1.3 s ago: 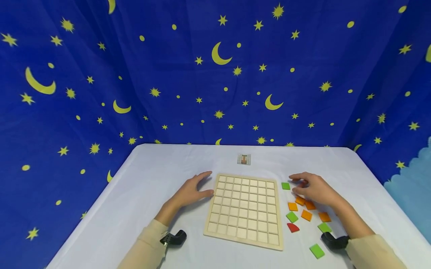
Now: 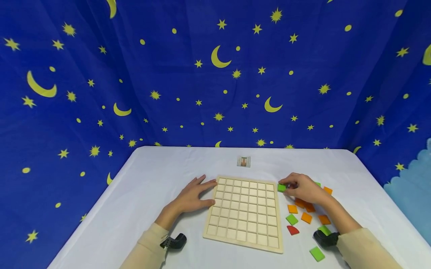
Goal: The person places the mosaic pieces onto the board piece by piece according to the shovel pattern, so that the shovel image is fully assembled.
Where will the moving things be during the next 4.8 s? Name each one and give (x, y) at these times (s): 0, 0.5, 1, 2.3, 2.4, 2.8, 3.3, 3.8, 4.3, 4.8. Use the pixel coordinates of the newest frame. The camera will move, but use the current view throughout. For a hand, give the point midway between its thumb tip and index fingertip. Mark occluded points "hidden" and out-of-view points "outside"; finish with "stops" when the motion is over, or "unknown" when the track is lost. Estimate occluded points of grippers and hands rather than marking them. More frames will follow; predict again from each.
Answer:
green square tile: (281, 188) (275, 185) (265, 184) (246, 183) (246, 182) (241, 181) (239, 182) stops
right hand: (280, 188) (273, 186) (263, 185) (245, 182) (244, 182) (240, 182) (237, 181) (236, 183) (238, 180) (246, 181)

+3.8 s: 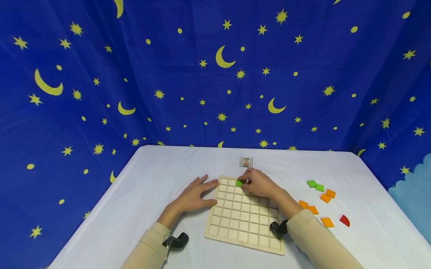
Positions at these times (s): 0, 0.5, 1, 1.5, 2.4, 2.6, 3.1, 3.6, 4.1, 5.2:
green square tile: (312, 184) (312, 184) (312, 184) (312, 184) (312, 184) (312, 184) (312, 184) (309, 183) (299, 181) (277, 182)
right hand: (238, 184) (241, 180) (249, 182) (263, 182) (303, 181) (308, 182) (310, 185) (307, 184) (298, 181) (276, 182)

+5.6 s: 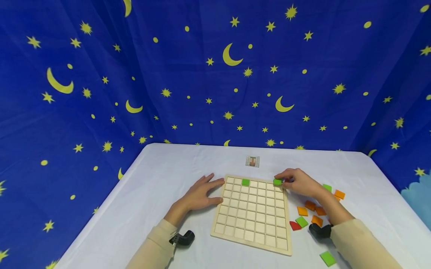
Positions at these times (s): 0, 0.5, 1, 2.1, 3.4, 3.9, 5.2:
green square tile: (277, 182) (270, 182) (266, 182) (255, 183) stops
right hand: (277, 182) (269, 183) (265, 182) (254, 183) (261, 180) (274, 180) (317, 180)

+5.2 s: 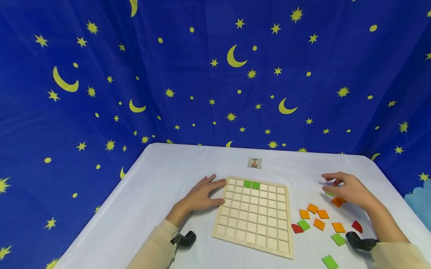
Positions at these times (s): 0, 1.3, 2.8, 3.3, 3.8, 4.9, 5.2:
green square tile: (329, 193) (325, 188) (288, 185) (278, 186) (270, 187) (263, 187) (264, 187)
right hand: (320, 183) (322, 189) (285, 186) (275, 187) (267, 188) (261, 187) (261, 187)

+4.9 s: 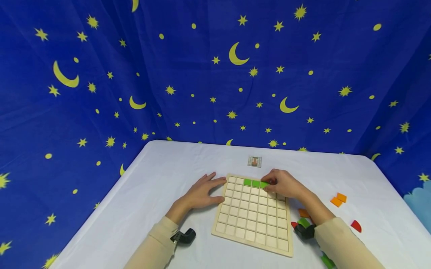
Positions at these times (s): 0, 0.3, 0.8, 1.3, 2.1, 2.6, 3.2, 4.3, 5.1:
orange square tile: (304, 214) (304, 214) (304, 214) (304, 214) (304, 214) (304, 214) (304, 212) (298, 207) (283, 199)
right hand: (261, 185) (262, 186) (264, 187) (270, 188) (284, 195) (292, 203) (299, 212) (294, 209) (280, 200)

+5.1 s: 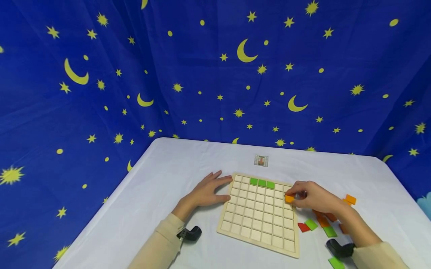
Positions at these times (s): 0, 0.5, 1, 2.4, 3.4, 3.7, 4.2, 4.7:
orange square tile: (290, 199) (280, 195) (272, 193) (261, 190) stops
right hand: (286, 200) (277, 197) (270, 194) (258, 191) (273, 191) (279, 191) (288, 195) (296, 200)

